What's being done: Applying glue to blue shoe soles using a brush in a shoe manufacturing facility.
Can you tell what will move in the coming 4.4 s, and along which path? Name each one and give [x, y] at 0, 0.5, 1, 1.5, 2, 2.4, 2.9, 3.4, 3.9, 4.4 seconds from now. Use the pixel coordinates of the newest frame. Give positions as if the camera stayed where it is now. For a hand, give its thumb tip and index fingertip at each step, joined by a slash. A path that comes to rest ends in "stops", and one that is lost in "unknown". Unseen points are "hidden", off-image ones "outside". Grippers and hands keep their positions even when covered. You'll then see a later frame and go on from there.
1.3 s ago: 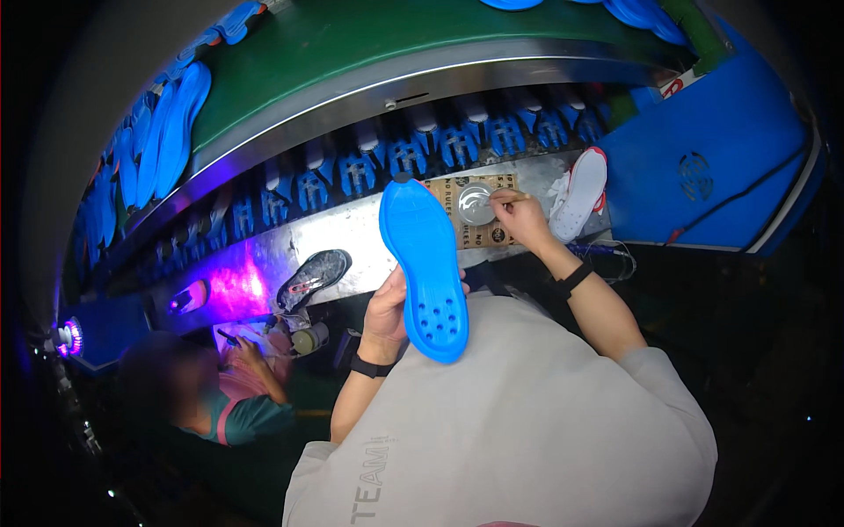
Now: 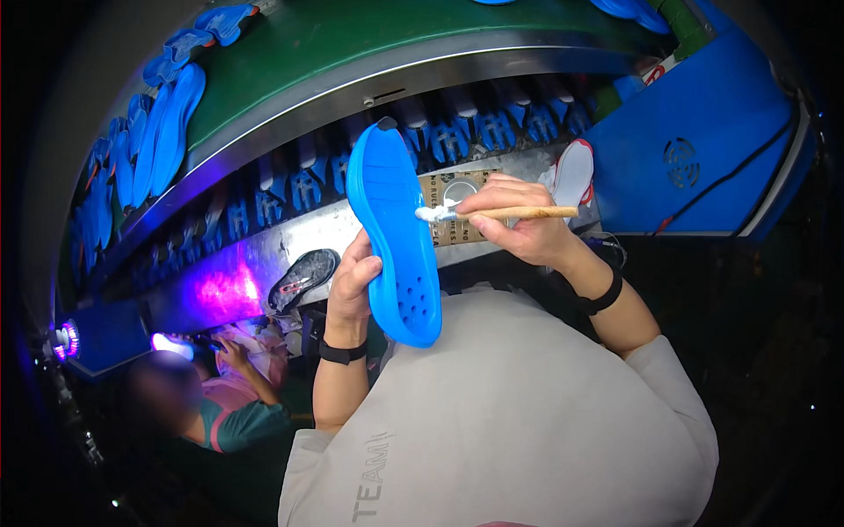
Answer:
wooden-handled glue brush: [498, 212] [525, 253] [594, 224] [550, 210] [488, 189] [495, 190] [474, 191] [480, 184] [477, 256] [528, 250]
blue shoe sole with black tip: [394, 235] [394, 222] outside stops
blue shoe sole with orange trim: [178, 126] [178, 126] [178, 126] [173, 147] [333, 272] [393, 261] [396, 245] [392, 255] [358, 238] [250, 44]
left hand: [377, 260]/[394, 217] [375, 247]/[388, 203] [289, 12]/[283, 4] [162, 181]/[154, 188] [244, 230]/[258, 217] [374, 285]/[408, 244] [381, 270]/[394, 231] [373, 276]/[396, 238] [351, 264]/[366, 221] [242, 51]/[257, 47]
right hand: [478, 220]/[465, 210] [502, 260]/[492, 253] [593, 226]/[579, 210] [538, 209]/[528, 200] [483, 195]/[483, 194] [481, 195]/[478, 190] [454, 197]/[446, 187] [457, 193]/[449, 182] [452, 268]/[439, 260] [518, 254]/[501, 240]

